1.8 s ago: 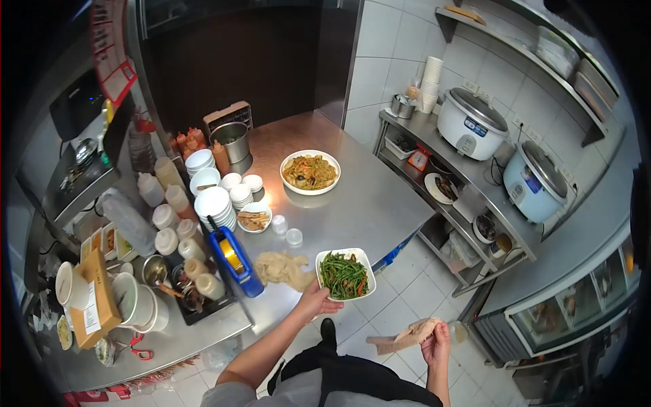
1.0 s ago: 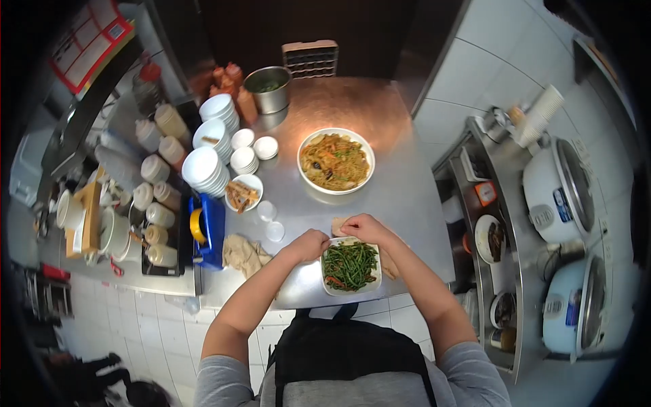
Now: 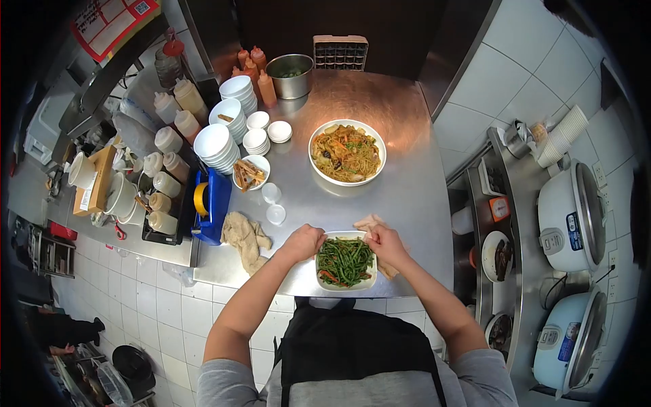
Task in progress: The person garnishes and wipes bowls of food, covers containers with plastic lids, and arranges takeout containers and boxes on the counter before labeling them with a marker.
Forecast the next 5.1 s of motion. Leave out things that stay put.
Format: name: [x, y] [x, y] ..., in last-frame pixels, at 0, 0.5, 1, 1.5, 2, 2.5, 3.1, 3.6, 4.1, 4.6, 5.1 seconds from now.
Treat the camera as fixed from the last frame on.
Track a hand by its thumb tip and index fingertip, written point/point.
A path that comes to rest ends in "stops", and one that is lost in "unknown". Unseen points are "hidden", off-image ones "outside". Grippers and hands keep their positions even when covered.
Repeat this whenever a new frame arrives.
square white dish of green beans: [345, 261] [347, 267] [348, 267] [349, 267] [352, 267] [345, 266] [345, 264] [345, 266] [343, 261] [351, 256] [411, 180]
pink wiping cloth: [374, 236] [394, 251] [392, 242] [389, 240] [391, 246] [392, 248] [389, 244] [388, 254] [389, 267] [386, 274] [318, 241]
left hand: [326, 238]/[320, 242] [345, 232]/[347, 227] [347, 237]/[351, 235] [343, 236]/[346, 234] [337, 239]/[340, 235] [314, 256]/[319, 250] [328, 236]/[334, 234] [322, 241]/[328, 239] [310, 247]/[315, 241] [322, 257]/[328, 245] [343, 180]/[336, 181]
right hand: [366, 239]/[378, 240] [406, 239]/[405, 237] [376, 249]/[379, 248] [378, 252]/[384, 253] [385, 253]/[392, 255] [379, 262]/[387, 268] [372, 256]/[381, 261] [376, 268]/[385, 273] [393, 268]/[397, 269] [396, 250]/[397, 245] [439, 182]/[427, 180]

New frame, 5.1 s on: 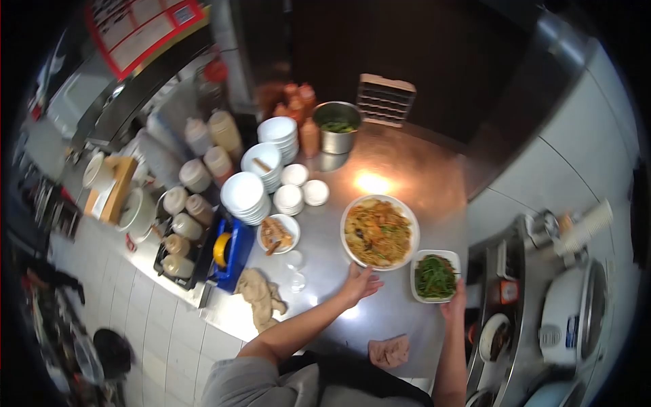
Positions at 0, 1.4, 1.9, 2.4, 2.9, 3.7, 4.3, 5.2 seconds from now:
square white dish of green beans: [435, 277] [425, 235] stops
large white bowl of noodles: [379, 232] [359, 206] stops
bunch of wooden clothespins: [276, 235] [276, 235] [276, 235] [276, 235] [275, 227] [273, 239] [309, 272] [291, 252]
single wooden clothespin: [261, 164] [261, 164] [257, 158] [285, 284] stops
left hand: [370, 266]/[362, 261] [264, 389]/[261, 383] [238, 392]/[240, 392] [229, 354]/[231, 350] [227, 361]/[230, 357] [223, 329]/[227, 329] [293, 282]/[288, 257] [267, 237]/[277, 239]
right hand: [461, 280]/[449, 275] [283, 219]/[283, 214] [256, 163]/[257, 157] [258, 225]/[276, 217] [264, 229]/[266, 221] [277, 229]/[264, 219] [331, 273]/[311, 248] [287, 239]/[281, 240]

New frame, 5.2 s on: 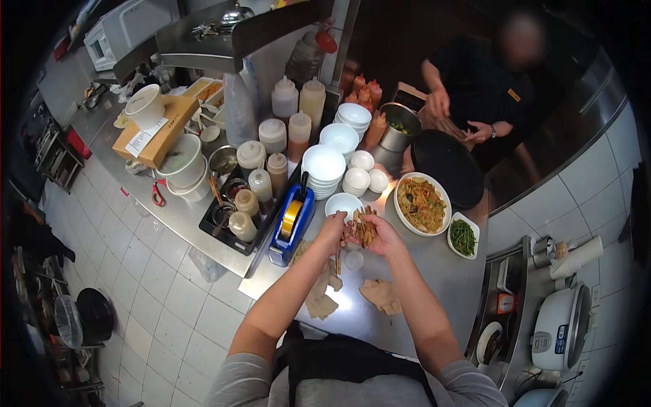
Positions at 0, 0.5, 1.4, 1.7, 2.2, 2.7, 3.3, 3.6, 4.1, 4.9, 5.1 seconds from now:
beige cloth: [321, 296] [321, 296] [321, 296] [321, 296] [321, 296] [321, 296] [304, 291] [331, 303] [337, 318] [364, 293] [348, 285]
bunch of wooden clothespins: [359, 230] [342, 212] stops
left hand: [344, 211]/[350, 215] [326, 261]/[325, 239] [288, 293]/[292, 279] [286, 295]/[290, 280] [283, 291]/[290, 280] [282, 295]/[273, 282] [299, 303]/[295, 299] [309, 286]/[327, 288] [340, 309]/[348, 308] [350, 267]/[355, 261] [360, 269]/[364, 264]
right hand: [365, 216]/[355, 216] [338, 268]/[341, 261] [330, 138]/[331, 137] [336, 143]/[338, 143] [350, 214]/[351, 209] [365, 248]/[365, 238] [401, 331]/[408, 322] [392, 317]/[398, 311] [396, 306]/[398, 304] [380, 291]/[369, 296] [349, 317]/[354, 303]

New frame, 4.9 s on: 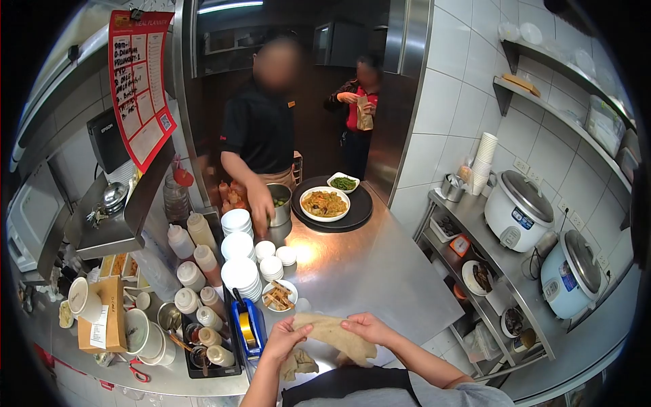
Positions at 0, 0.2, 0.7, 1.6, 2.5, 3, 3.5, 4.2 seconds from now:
pink wiping cloth: hidden hidden hidden [344, 354] [328, 354] [335, 353] [333, 354] [318, 367]
beige cloth: [336, 336] [322, 340] [347, 342] [389, 340] [382, 340] stops
left hand: [310, 327]/[310, 321] [318, 323]/[319, 318] [347, 345]/[339, 342] [336, 359]/[332, 354] [324, 345]/[325, 348] [334, 360]/[334, 355] [326, 354]/[329, 353] [316, 350]/[324, 359]
right hand: [342, 325]/[340, 334] [341, 357]/[337, 347] [348, 322]/[350, 324] [367, 340]/[360, 333] [357, 215]/[343, 219] [344, 352]/[347, 351] [349, 334]/[349, 335] [342, 339]/[341, 334]

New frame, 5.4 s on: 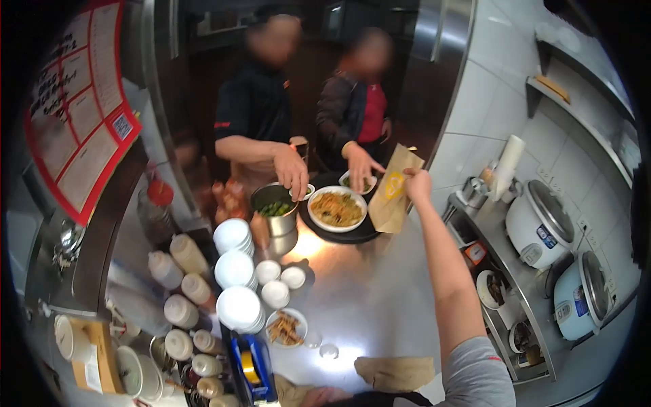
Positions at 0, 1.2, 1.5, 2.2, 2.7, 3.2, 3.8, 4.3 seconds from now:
pink wiping cloth: hidden hidden [337, 393] outside outside outside [311, 398] [319, 378]
beige cloth: [395, 372] [395, 372] [398, 372] [347, 382] [299, 389] [299, 389] [299, 389] hidden
brown paper bag: [395, 188] [379, 121] stops
left hand: [330, 387]/[331, 389] [331, 396]/[330, 378] outside/[333, 389] outside outside outside outside outside
right hand: [417, 177]/[410, 169] [384, 225]/[366, 203] [369, 392]/[367, 374] [356, 385]/[347, 386] outside outside outside [282, 403]/[289, 390]

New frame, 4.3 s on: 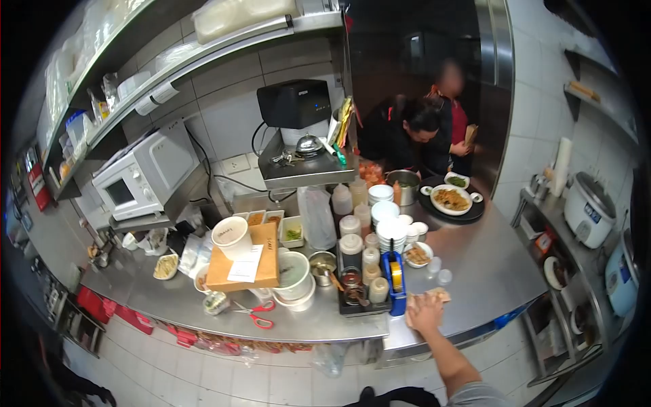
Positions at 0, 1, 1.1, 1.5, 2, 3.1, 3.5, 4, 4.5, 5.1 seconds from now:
left hand: [348, 391]/[346, 392] [304, 389]/[301, 386] [297, 385]/[294, 382] [293, 359]/[295, 347] [262, 377]/[267, 369] [296, 367]/[302, 357] [264, 325]/[271, 325] [234, 326]/[234, 332] stops
right hand: [410, 309]/[417, 296] [412, 301]/[415, 294] [411, 301]/[415, 295] [413, 307]/[424, 299] [300, 402]/[300, 401] [341, 373]/[348, 374] [384, 348]/[384, 347] [413, 304]/[422, 293] stops

